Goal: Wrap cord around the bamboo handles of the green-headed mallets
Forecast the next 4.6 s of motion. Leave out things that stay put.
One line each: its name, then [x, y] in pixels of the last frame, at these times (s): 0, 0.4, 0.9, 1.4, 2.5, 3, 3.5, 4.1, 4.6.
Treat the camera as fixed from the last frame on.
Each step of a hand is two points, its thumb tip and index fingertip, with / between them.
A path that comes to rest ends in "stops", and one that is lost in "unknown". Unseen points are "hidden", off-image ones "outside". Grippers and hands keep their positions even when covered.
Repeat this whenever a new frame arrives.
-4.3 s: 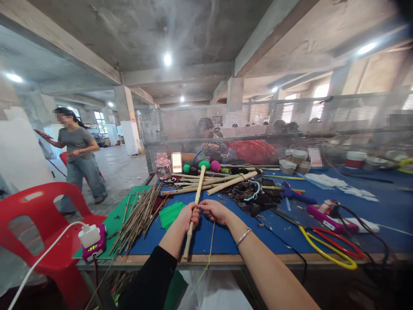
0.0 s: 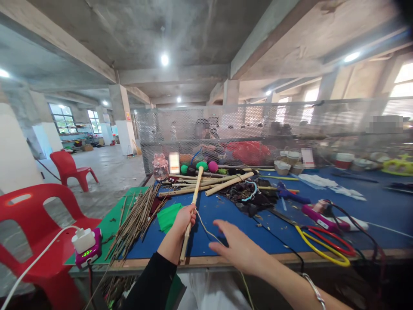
green-headed bamboo mallet: [194, 202] [197, 202] [195, 201] [196, 203] [201, 207] [204, 206] stops
pale yellow cord: [212, 236] [221, 247] [226, 246] [228, 253] [232, 262] [232, 262] [232, 261] stops
left hand: [194, 203]/[195, 209] [197, 205]/[198, 210] [194, 203]/[197, 210] [199, 207]/[199, 211] [202, 217]/[205, 218] [207, 216]/[207, 223] [208, 218]/[208, 222] [208, 219]/[208, 222] [210, 220]/[208, 222]
right hand: [211, 242]/[212, 231] [198, 211]/[200, 197] [198, 207]/[196, 206] [196, 205]/[199, 207] [201, 209]/[203, 211] stops

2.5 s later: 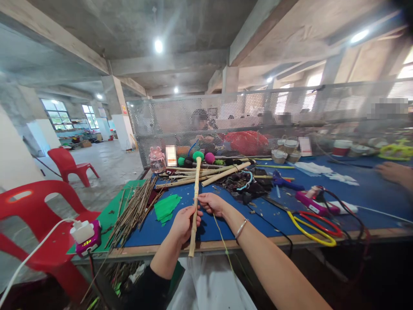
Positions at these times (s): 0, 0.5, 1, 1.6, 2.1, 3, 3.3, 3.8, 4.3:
left hand: [197, 206]/[200, 208] [200, 206]/[201, 212] [202, 207]/[202, 211] [201, 208]/[202, 211] [204, 209]/[202, 211] [207, 211]/[203, 213] [203, 208]/[205, 211] [204, 210]/[205, 212] [201, 209]/[190, 201]

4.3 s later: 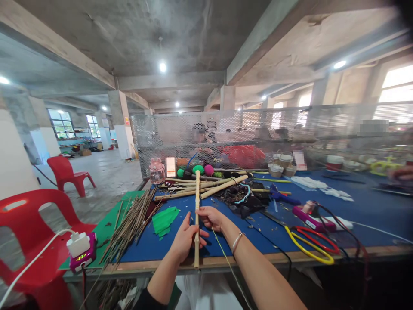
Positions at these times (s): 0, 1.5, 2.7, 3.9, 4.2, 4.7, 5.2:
left hand: [199, 221]/[188, 213] [198, 221]/[190, 213] [201, 221]/[199, 222] [199, 218]/[201, 223] stops

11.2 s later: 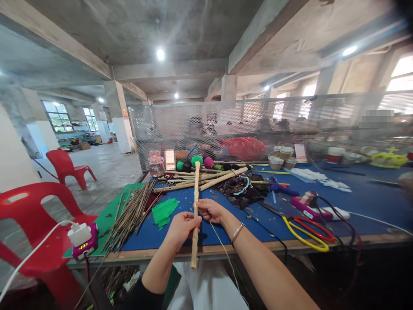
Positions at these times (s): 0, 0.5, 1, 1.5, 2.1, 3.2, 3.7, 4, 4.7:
green-headed bamboo mallet: [196, 201] [196, 201] [196, 200] [196, 200] [195, 194] [203, 191] [205, 194] [203, 196] [196, 199]
pale yellow cord: [227, 254] [227, 254] [226, 254] [226, 254] [217, 260] [220, 266] [215, 271] [218, 270] [214, 276]
left hand: [200, 216]/[198, 219] [199, 214]/[199, 219] [199, 214]/[199, 219] [200, 217]/[198, 215] [191, 227]/[193, 232] [189, 234]/[196, 243] [195, 242]/[193, 240] [191, 238]/[194, 249] [192, 245]/[189, 240]
right hand: [196, 204]/[198, 206] [196, 204]/[200, 206] [196, 204]/[200, 205] [195, 205]/[198, 207] [190, 220]/[188, 218] [193, 231]/[192, 228] [195, 230]/[192, 226] [195, 232]/[192, 226] [186, 232]/[189, 228]

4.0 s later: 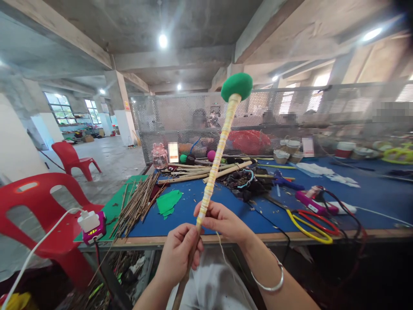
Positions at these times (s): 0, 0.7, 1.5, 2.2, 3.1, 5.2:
green-headed bamboo mallet: [209, 187] [201, 190] [202, 189] [204, 186] [198, 199] [196, 198]
pale yellow cord: [225, 257] [220, 262] [221, 261] [220, 263] [215, 259] [215, 247]
left hand: [196, 227]/[200, 237] [198, 234]/[194, 229] [191, 229]/[198, 239] [191, 232]/[201, 243] [194, 215]/[197, 214] [198, 213]/[196, 203]
right hand: [201, 221]/[197, 216] [192, 221]/[195, 218] [194, 225]/[194, 220] [201, 220]/[193, 219] [192, 218]/[189, 224] [274, 281]/[259, 250]

